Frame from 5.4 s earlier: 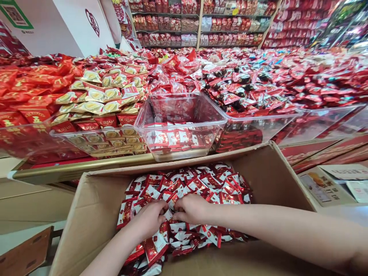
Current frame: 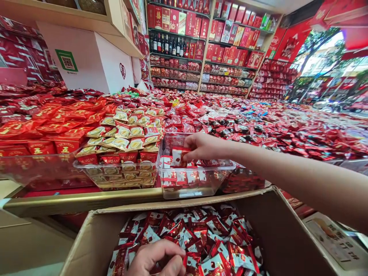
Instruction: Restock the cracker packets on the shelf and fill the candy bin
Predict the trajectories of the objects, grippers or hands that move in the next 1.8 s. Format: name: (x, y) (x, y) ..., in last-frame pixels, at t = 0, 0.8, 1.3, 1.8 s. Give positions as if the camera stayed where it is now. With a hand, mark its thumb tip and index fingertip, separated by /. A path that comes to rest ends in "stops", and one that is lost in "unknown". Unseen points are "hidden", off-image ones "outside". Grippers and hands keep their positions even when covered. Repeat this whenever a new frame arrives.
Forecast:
red and white candy packet: (180, 157) (170, 163) stops
right hand: (186, 159)/(191, 154) (179, 193)/(177, 189) (180, 173)/(176, 172) outside

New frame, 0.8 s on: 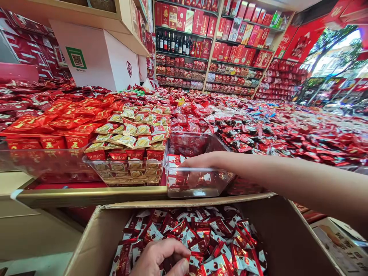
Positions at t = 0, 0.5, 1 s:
right hand: (184, 193)/(182, 188) (185, 172)/(181, 171) outside

